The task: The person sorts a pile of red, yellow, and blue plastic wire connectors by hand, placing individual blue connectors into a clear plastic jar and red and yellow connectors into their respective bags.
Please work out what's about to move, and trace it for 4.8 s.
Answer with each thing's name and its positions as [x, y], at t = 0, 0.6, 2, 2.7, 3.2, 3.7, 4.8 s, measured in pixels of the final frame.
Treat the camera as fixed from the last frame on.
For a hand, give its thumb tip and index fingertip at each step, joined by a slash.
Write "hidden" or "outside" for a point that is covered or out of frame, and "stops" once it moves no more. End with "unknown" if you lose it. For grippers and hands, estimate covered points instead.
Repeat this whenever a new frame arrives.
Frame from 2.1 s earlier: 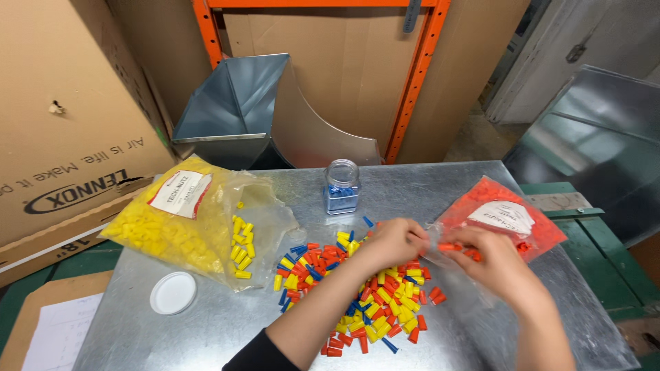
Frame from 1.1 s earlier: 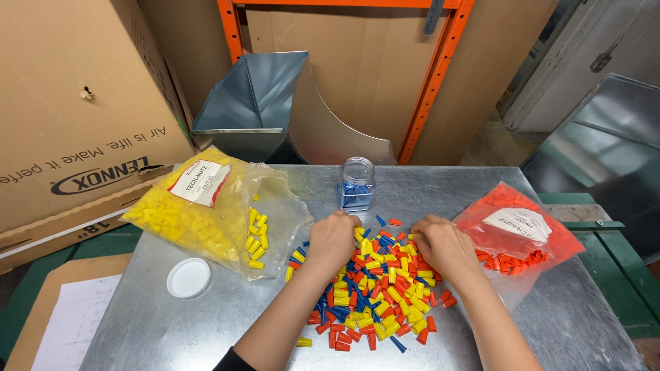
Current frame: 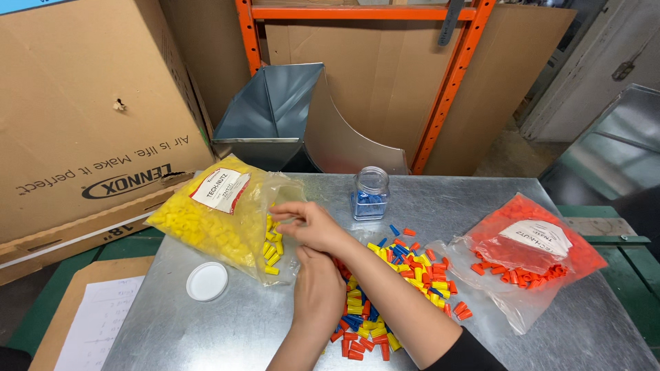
left hand: [323, 269]/[319, 253] [345, 256]/[341, 249] [371, 237]/[372, 244] [344, 223]/[348, 215] [327, 253]/[329, 250] [328, 238]/[329, 236] [345, 269]/[345, 255]
right hand: [282, 229]/[275, 217] [390, 233]/[398, 230] [406, 252]/[405, 250] [392, 191]/[389, 177] [390, 235]/[386, 228] [382, 248]/[378, 242] [380, 263]/[379, 257]

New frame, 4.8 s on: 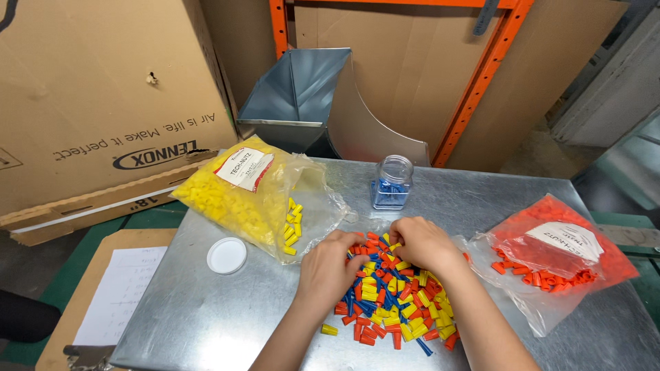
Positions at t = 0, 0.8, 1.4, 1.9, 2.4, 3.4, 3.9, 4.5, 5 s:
left hand: [362, 256]/[362, 242] [361, 256]/[357, 249] [357, 253]/[357, 240] [361, 246]/[358, 241] [394, 252]/[393, 250] [371, 245]/[372, 235] [366, 246]/[367, 236] stops
right hand: [396, 254]/[397, 248] [288, 197]/[287, 191] [358, 239]/[356, 233] [397, 244]/[396, 241] [446, 267]/[445, 251] [476, 299]/[474, 285] [532, 272]/[528, 257] [460, 265]/[461, 253] [554, 273]/[542, 251]

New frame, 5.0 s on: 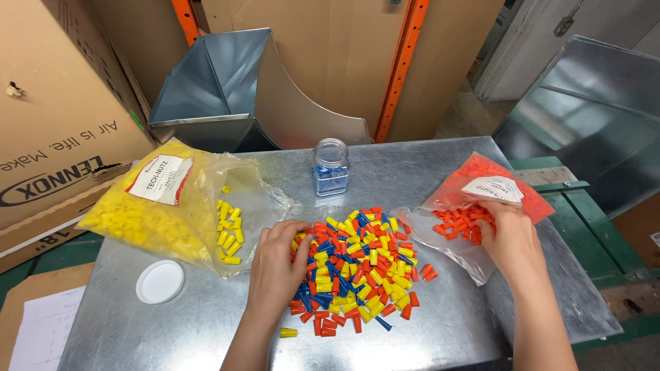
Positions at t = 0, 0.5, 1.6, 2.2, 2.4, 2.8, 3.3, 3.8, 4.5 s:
red wire connector: hidden hidden [408, 220] [445, 230] hidden hidden hidden hidden hidden
red wire connector: hidden hidden hidden hidden hidden hidden [327, 222] [439, 227] hidden
left hand: [309, 237]/[310, 226] [309, 238]/[310, 227] [308, 238]/[309, 228] [306, 238]/[307, 227] [300, 234]/[302, 222] [288, 233]/[295, 218] stops
right hand: [488, 226]/[476, 208] [428, 276]/[423, 265] [412, 229]/[416, 220] [449, 232]/[433, 223] [493, 223]/[465, 197] [360, 228]/[350, 219] [324, 230]/[322, 226] [432, 237]/[429, 234] [345, 223]/[336, 210]

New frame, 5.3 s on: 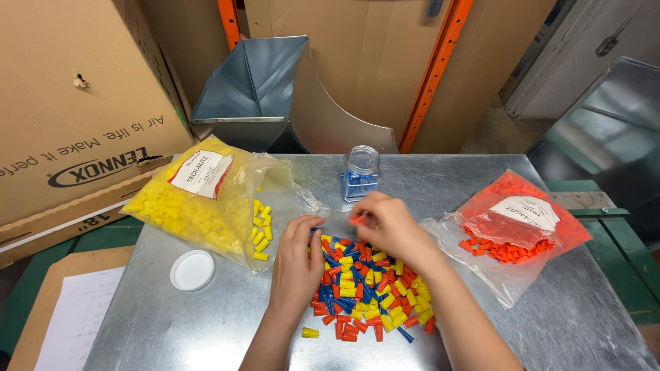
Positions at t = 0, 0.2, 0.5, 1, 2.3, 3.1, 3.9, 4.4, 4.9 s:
red wire connector: [358, 220] [457, 241] hidden hidden hidden hidden hidden hidden hidden
blue plastic connector: hidden hidden hidden hidden [350, 239] [373, 155] hidden hidden hidden
left hand: [317, 234]/[324, 223] [323, 236]/[326, 224] [326, 236]/[329, 226] [326, 237]/[329, 226] [348, 187]/[347, 184] [342, 252]/[344, 239] [358, 208]/[361, 207] [341, 177]/[346, 166] [326, 249]/[332, 237]
right hand: [359, 230]/[353, 227] [454, 248]/[443, 239] [472, 236]/[462, 224] [389, 231]/[383, 228] [362, 246]/[351, 237] [381, 157]/[373, 149] [370, 267]/[361, 259] [373, 270]/[361, 264] [370, 266]/[358, 259]

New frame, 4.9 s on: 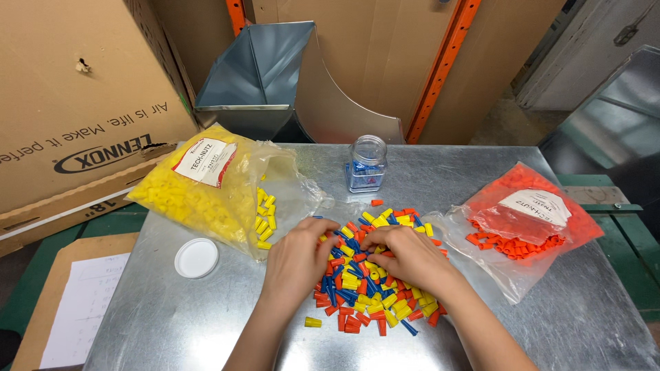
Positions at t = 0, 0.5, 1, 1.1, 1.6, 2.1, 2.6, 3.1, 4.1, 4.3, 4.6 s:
yellow wire connector: hidden hidden hidden [344, 228] [336, 188] hidden hidden hidden hidden hidden hidden
blue plastic connector: hidden hidden hidden hidden hidden [315, 218] [315, 218] [315, 218] [317, 216] [319, 220] [341, 198]
left hand: [331, 239]/[337, 227] [337, 245]/[335, 233] [320, 237]/[320, 221] [318, 235]/[322, 218] [328, 225]/[325, 220] [347, 257]/[342, 256] [299, 247]/[306, 228] [309, 243]/[312, 229] [318, 234]/[311, 226] [315, 234]/[310, 227] [316, 231]/[316, 221]
right hand: [374, 256]/[363, 249] [384, 159]/[383, 154] [347, 227]/[343, 221] [348, 234]/[345, 228] [335, 199]/[338, 191] [277, 183]/[272, 174] [330, 236]/[321, 230] [338, 243]/[328, 235] [317, 222]/[316, 215] [320, 220]/[319, 217] [349, 211]/[346, 207]

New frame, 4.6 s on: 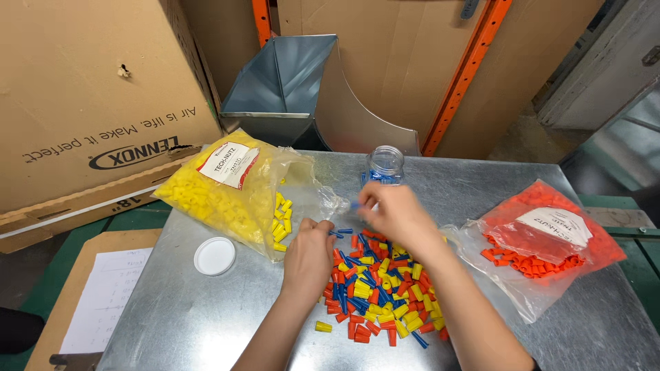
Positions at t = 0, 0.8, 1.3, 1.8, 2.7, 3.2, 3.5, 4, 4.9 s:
left hand: [329, 236]/[330, 226] [384, 149]/[384, 150] [330, 190]/[333, 181] [345, 239]/[344, 230] [491, 245]/[489, 248] [413, 205]/[418, 194] [375, 226]/[375, 219] [373, 218]/[373, 214] [369, 225]/[369, 219]
right hand: [362, 218]/[360, 214] [353, 234]/[351, 226] [359, 223]/[357, 216] [388, 166]/[383, 162] [364, 233]/[360, 228] [492, 257]/[487, 242] [527, 242]/[525, 227] [397, 212]/[397, 207] [420, 223]/[410, 209]

